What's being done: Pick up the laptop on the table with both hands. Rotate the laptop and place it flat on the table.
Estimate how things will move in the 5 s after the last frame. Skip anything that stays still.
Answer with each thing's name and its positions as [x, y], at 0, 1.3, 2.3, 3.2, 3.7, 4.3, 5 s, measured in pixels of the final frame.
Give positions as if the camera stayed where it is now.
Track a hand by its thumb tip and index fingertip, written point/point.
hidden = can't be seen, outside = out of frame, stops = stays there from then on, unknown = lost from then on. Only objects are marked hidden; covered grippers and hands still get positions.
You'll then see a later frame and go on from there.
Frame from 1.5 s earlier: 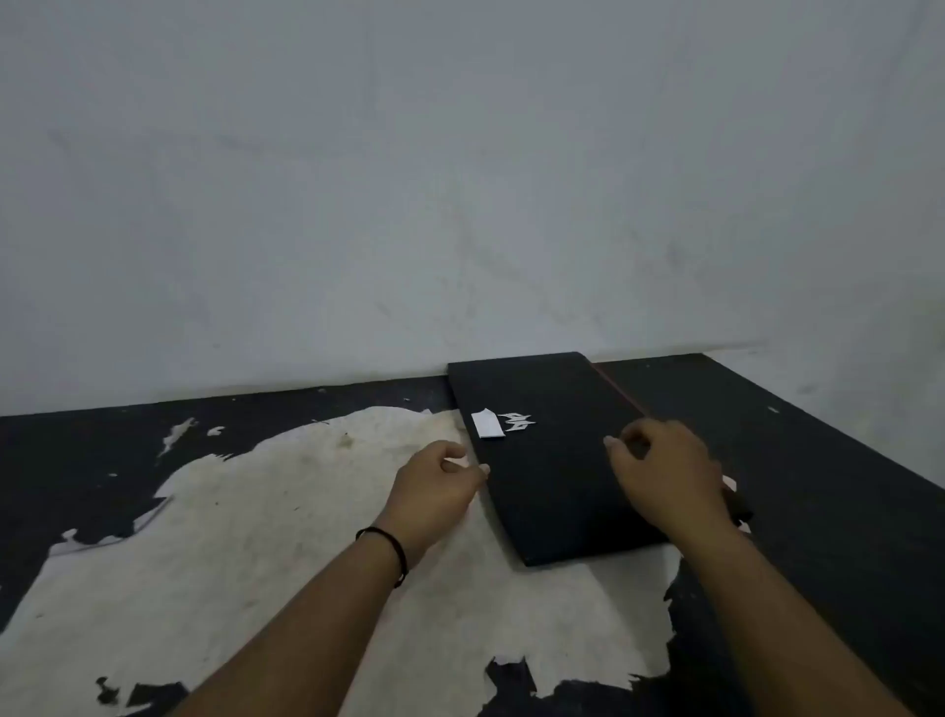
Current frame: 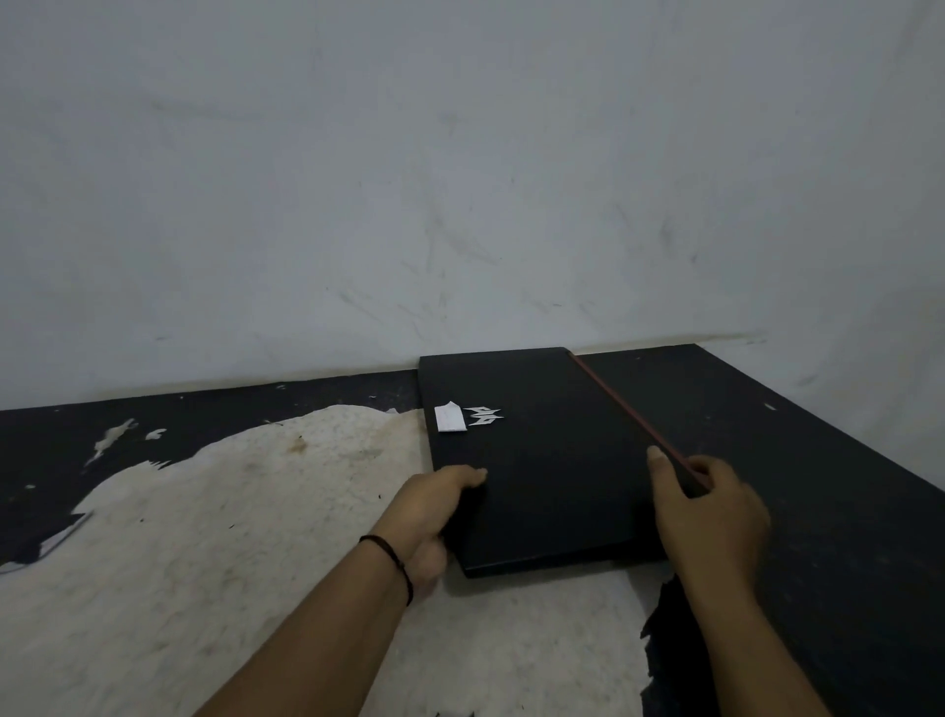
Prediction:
black laptop with white sticker: [543, 451] [561, 461] [505, 424] [529, 416] [525, 420] [523, 422] [536, 435]
left hand: [493, 480]/[497, 479] [453, 456]/[474, 486] [431, 458]/[439, 453] [386, 470]/[373, 496] [408, 428]/[394, 464] [438, 411]/[406, 425] [423, 425]/[414, 442]
right hand: [656, 445]/[676, 457] [615, 512]/[605, 486] [647, 420]/[646, 426] [666, 411]/[669, 419] [675, 407]/[678, 437] [636, 398]/[671, 411] [646, 408]/[681, 439]

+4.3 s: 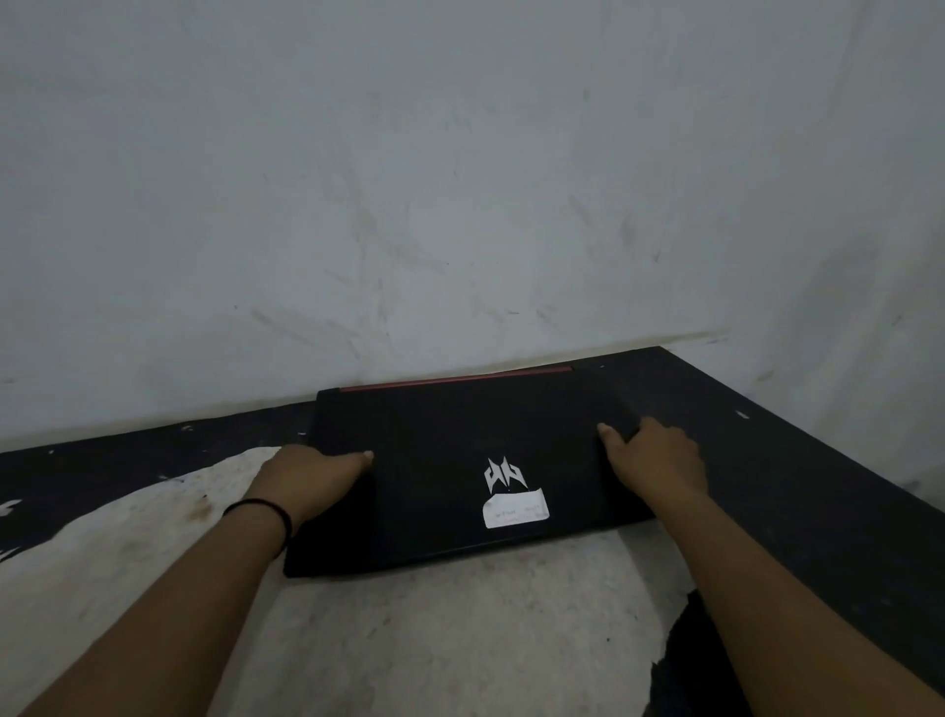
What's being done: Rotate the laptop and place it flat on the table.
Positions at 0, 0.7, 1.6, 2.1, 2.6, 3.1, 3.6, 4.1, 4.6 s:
black laptop with white sticker: [480, 458] [494, 478] [425, 622] outside outside outside outside outside outside
left hand: [376, 454]/[340, 470] [354, 478]/[347, 497] [157, 629]/[150, 660] outside outside outside outside outside outside
right hand: [605, 420]/[643, 430] [618, 435]/[657, 467] [671, 539]/[695, 520] [533, 683]/[583, 602] outside/[514, 647] outside/[515, 686] outside/[506, 705] outside/[504, 715] outside/[511, 708]

